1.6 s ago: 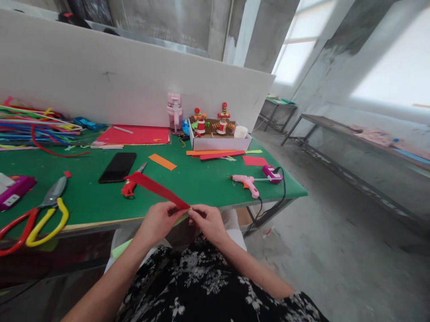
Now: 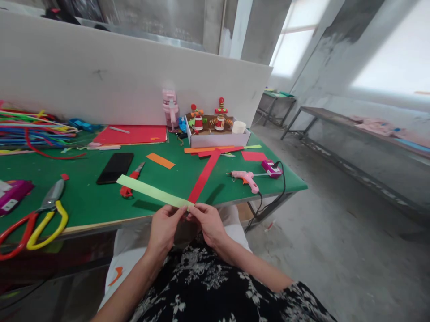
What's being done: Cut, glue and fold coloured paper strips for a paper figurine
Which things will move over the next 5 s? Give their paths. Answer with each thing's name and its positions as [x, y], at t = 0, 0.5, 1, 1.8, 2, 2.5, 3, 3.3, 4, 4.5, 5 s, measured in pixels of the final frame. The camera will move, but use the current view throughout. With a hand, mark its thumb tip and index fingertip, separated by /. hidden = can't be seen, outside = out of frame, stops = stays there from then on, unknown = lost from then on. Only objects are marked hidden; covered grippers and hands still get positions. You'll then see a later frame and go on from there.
joined red and green paper strips: [188, 204] [188, 206] [190, 210] [187, 210] [187, 211] [183, 166] [185, 138] [183, 140] [185, 143] stops
left hand: [189, 204]/[185, 211] [190, 207]/[185, 213] [192, 210]/[185, 216] [192, 210]/[185, 216] [194, 211]/[186, 216] [178, 172]/[176, 172] [187, 140]/[183, 142] [184, 140]/[182, 145] [184, 143]/[180, 147] [185, 144]/[183, 149] [185, 144]/[183, 149]
right hand: [187, 206]/[188, 210] [194, 197]/[190, 205] [190, 203]/[189, 210] [190, 204]/[187, 211] [189, 205]/[186, 211] [185, 167]/[186, 169] [183, 142]/[185, 144] stops

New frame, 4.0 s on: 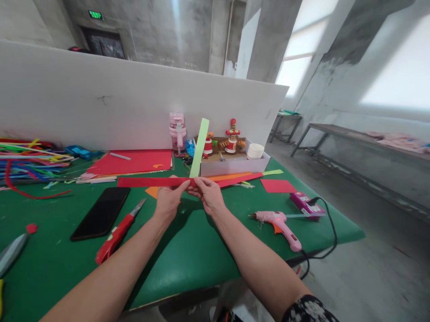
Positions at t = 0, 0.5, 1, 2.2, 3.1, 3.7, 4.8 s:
joined red and green paper strips: [193, 177] [193, 177] [192, 178] [197, 182] [193, 187] [191, 189] [194, 183]
left hand: [193, 179]/[186, 183] [193, 180]/[191, 184] [193, 180]/[190, 184] [197, 186]/[193, 187] [196, 184]/[191, 187] [196, 185]/[191, 189] [196, 190]/[191, 192]

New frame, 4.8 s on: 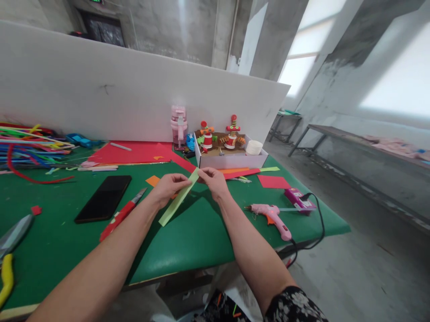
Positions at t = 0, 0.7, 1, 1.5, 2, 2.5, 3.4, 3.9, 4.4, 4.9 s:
joined red and green paper strips: [194, 174] [194, 168] [190, 170] [193, 173] [193, 177] [190, 178] [188, 178] [190, 176] [197, 172] [210, 164]
left hand: [196, 180]/[191, 183] [194, 171]/[194, 172] [192, 171]/[188, 173] [196, 176]/[192, 175] [198, 178]/[193, 178] [197, 177]/[192, 178] [195, 181]/[188, 183] [194, 181]/[188, 186] [188, 176]/[185, 184] [182, 170]/[182, 170]
right hand: [195, 171]/[197, 173] [193, 169]/[200, 171] [191, 172]/[196, 171] [199, 164]/[196, 170] [193, 171]/[197, 173] [192, 175]/[196, 174] [189, 177]/[191, 179] [191, 178]/[194, 178] [195, 170]/[200, 173] [206, 163]/[212, 166]

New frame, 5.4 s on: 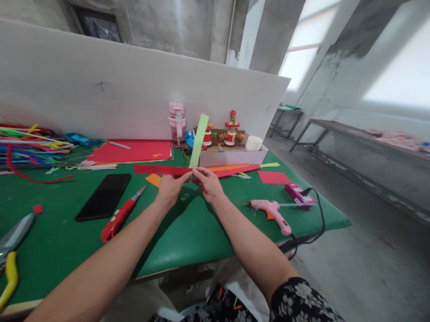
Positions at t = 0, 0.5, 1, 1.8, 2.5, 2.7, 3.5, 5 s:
joined red and green paper strips: [193, 167] [191, 168] [192, 169] [190, 170] [191, 169] [191, 170] [194, 171] [191, 177]
right hand: [190, 169]/[195, 170] [189, 170]/[193, 172] [191, 170]/[194, 172] [190, 170]/[192, 172] [189, 171]/[193, 171] [190, 172]/[193, 171] [197, 163]/[196, 171] [190, 170]/[193, 172]

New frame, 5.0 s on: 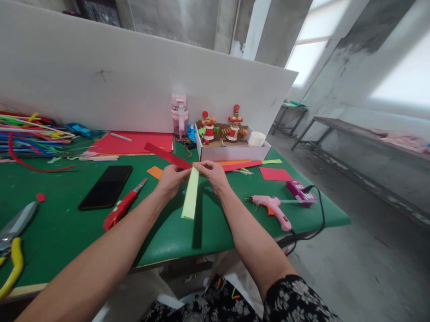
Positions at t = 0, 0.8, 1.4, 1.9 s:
joined red and green paper strips: [193, 171] [192, 171] [193, 170] [207, 160]
left hand: [200, 169]/[194, 173] [200, 170]/[196, 171] [198, 170]/[193, 172] [185, 159]/[183, 162]
right hand: [192, 164]/[195, 166] [192, 163]/[196, 168] [194, 160]/[196, 169] [208, 155]/[209, 160]

